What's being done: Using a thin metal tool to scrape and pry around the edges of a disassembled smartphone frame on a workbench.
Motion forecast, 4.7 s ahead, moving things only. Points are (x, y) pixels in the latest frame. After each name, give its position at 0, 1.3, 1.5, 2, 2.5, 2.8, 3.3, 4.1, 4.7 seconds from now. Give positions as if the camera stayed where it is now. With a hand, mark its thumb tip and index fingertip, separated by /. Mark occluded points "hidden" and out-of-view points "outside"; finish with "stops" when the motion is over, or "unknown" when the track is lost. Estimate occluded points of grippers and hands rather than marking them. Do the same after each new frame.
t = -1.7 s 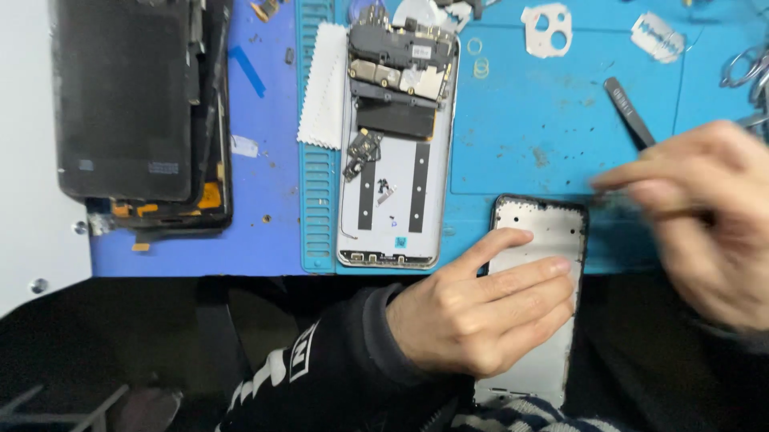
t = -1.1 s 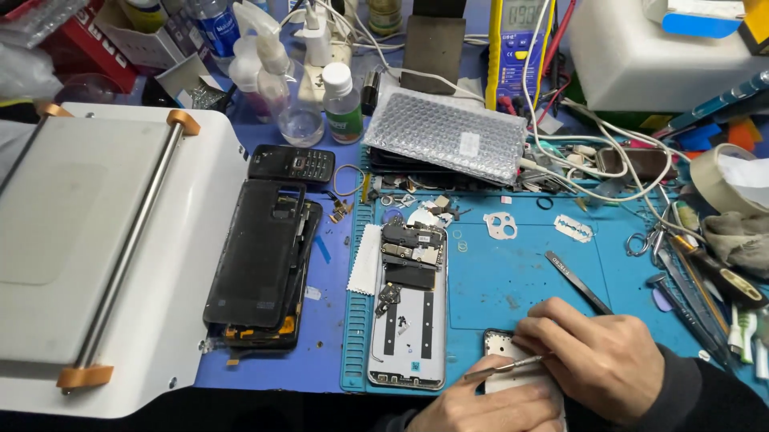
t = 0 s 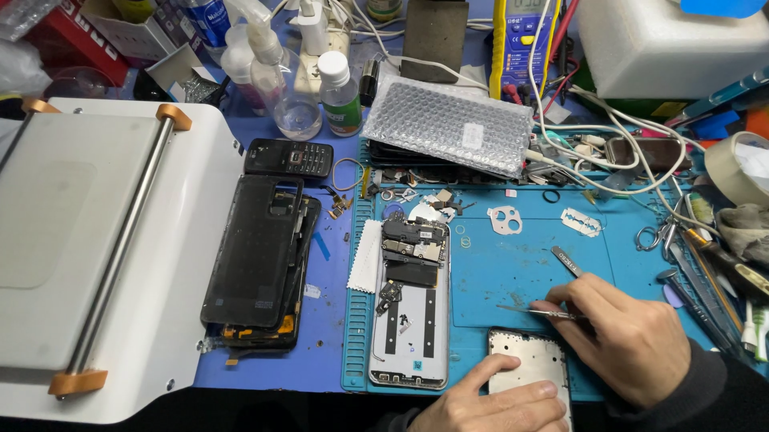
thin metal scraping tool: (553, 313) (648, 368) (629, 386) (628, 383) (585, 353) (587, 361) (592, 373) (598, 375) (609, 401)
silver phone frame with black rim: (529, 390) (528, 420) (525, 418) (523, 403) (531, 372) (527, 374) (531, 386) (534, 390) (519, 419)
left hand: (545, 421)/(558, 421) (537, 418)/(552, 413) (536, 421)/(548, 412) (536, 415)/(541, 396) (529, 398)/(549, 389) (524, 395)/(544, 381) (527, 409)/(549, 389) (532, 414)/(550, 408) (531, 425)/(541, 414)
right hand: (542, 317)/(556, 302) (588, 345)/(614, 349) (576, 361)/(592, 356) (577, 356)/(580, 360) (562, 345)/(570, 346) (561, 349)/(564, 347) (564, 362)/(571, 359) (564, 364)/(573, 360) (555, 379)/(567, 374)

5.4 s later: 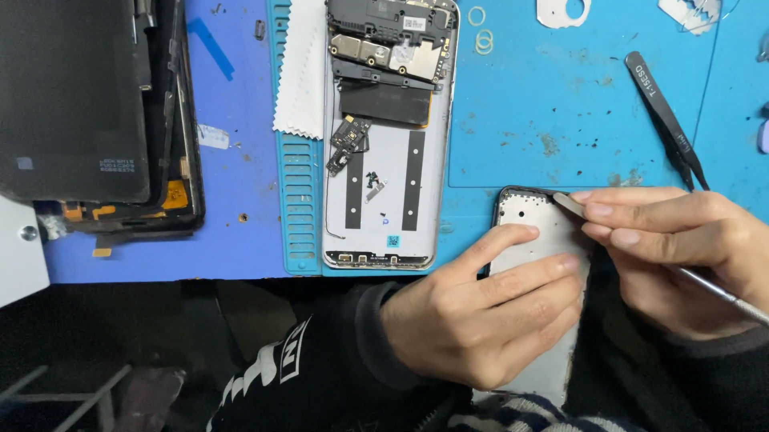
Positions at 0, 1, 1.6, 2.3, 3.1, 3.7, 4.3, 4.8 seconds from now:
right hand: (602, 238)/(597, 239) (605, 247)/(594, 237) (603, 238)/(604, 238) (610, 252)/(587, 237) (604, 244)/(586, 235) (596, 229)/(620, 236) (600, 223)/(634, 233) (596, 227)/(634, 238)

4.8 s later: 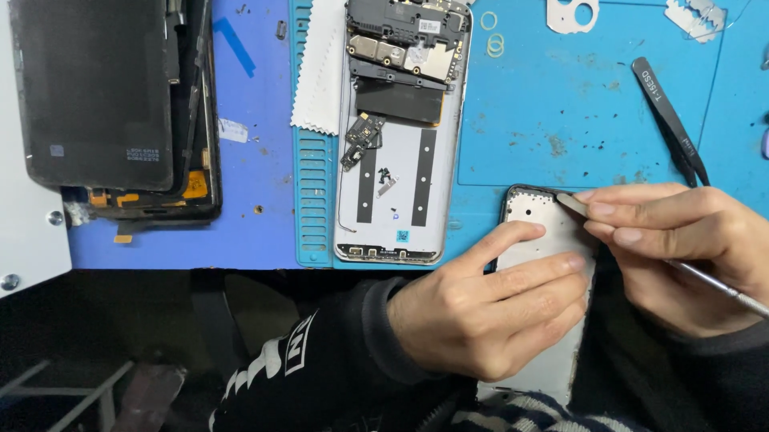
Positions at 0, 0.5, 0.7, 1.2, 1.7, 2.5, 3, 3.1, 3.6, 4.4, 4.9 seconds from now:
right hand: (598, 225)/(636, 236) (599, 222)/(637, 233) (599, 221)/(638, 232) (598, 220)/(638, 231) (598, 220)/(638, 231) (598, 222)/(640, 232) (596, 220)/(635, 227) (596, 225)/(633, 232) (593, 220)/(635, 229) (598, 228)/(631, 233) (598, 224)/(617, 231)

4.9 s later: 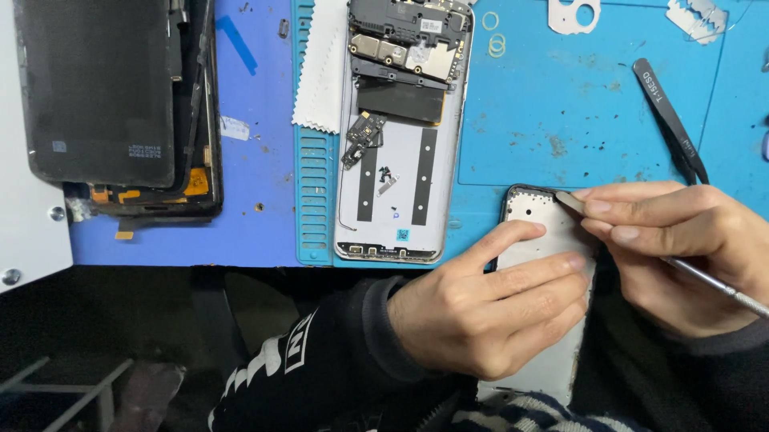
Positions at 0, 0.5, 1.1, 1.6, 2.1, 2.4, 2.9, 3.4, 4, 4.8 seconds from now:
right hand: (602, 224)/(621, 231) (599, 222)/(639, 233) (600, 219)/(639, 230) (598, 227)/(632, 229) (597, 228)/(624, 227) (598, 231)/(609, 229) (598, 229)/(603, 227) (593, 234)/(598, 223) (594, 232)/(602, 226) (588, 233)/(601, 232)

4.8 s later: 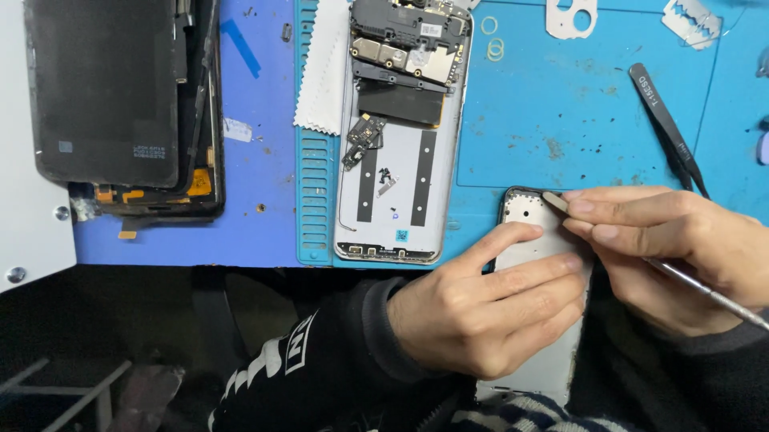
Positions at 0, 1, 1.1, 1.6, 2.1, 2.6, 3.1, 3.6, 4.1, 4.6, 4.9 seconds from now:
thin metal scraping tool: (661, 265) (667, 275) (657, 272) (658, 273) (658, 274) (666, 275) (659, 272) (653, 202) (577, 184) (546, 210) (608, 196)
silver phone frame with black rim: (536, 296) (537, 301) (535, 300) (537, 300) (536, 300) (536, 298) (536, 302) (547, 302) (570, 278) stops
left hand: (556, 309)/(570, 298) (558, 313)/(571, 301) (557, 313)/(571, 301) (558, 312)/(569, 299) (558, 311)/(569, 299) (557, 312)/(568, 299) (555, 313)/(566, 300) (565, 309)/(580, 300) (566, 319)/(593, 307) (564, 319)/(597, 310) (565, 316)/(599, 307)
right hand: (588, 235)/(601, 233) (595, 235)/(607, 231) (591, 236)/(607, 231) (582, 241)/(606, 241) (585, 242)/(606, 242) (598, 236)/(619, 243) (590, 237)/(602, 240) (617, 207)/(606, 173) (583, 197)/(577, 178) (584, 193)/(579, 164) (605, 185)/(615, 153)

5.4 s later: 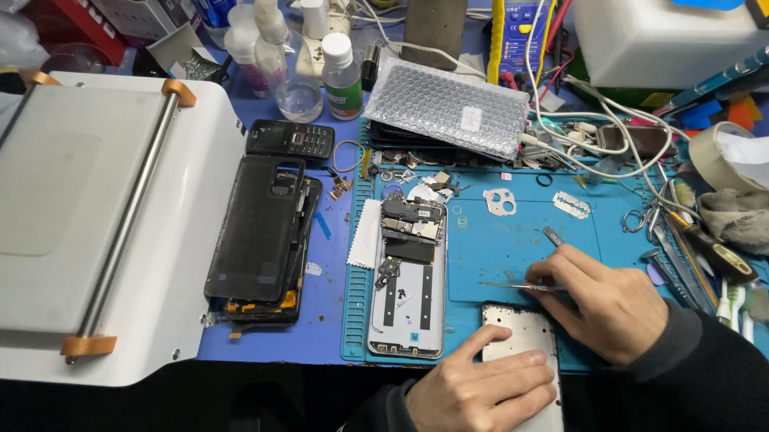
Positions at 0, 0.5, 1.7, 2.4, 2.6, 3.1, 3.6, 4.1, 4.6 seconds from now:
thin metal scraping tool: (547, 288) (658, 284) (598, 344) (591, 366) (599, 360) (606, 365) (601, 357) (604, 351) (533, 315)
silver phone frame with black rim: (521, 370) (520, 372) (511, 385) (508, 387) (509, 386) (507, 388) (510, 391) stops
left hand: (529, 400)/(542, 390) (528, 401)/(538, 394) (525, 392)/(530, 380) (522, 397)/(528, 382) (522, 395)/(528, 384) (520, 398)/(526, 385) (523, 400)/(527, 387) stops
right hand: (534, 299)/(538, 274) (618, 294)/(608, 289) (550, 321)/(572, 324) (553, 347)/(551, 339) (562, 353)/(568, 346) (567, 357)/(551, 349) (562, 346)/(555, 343) (563, 343)/(565, 343) (531, 318)/(522, 302)

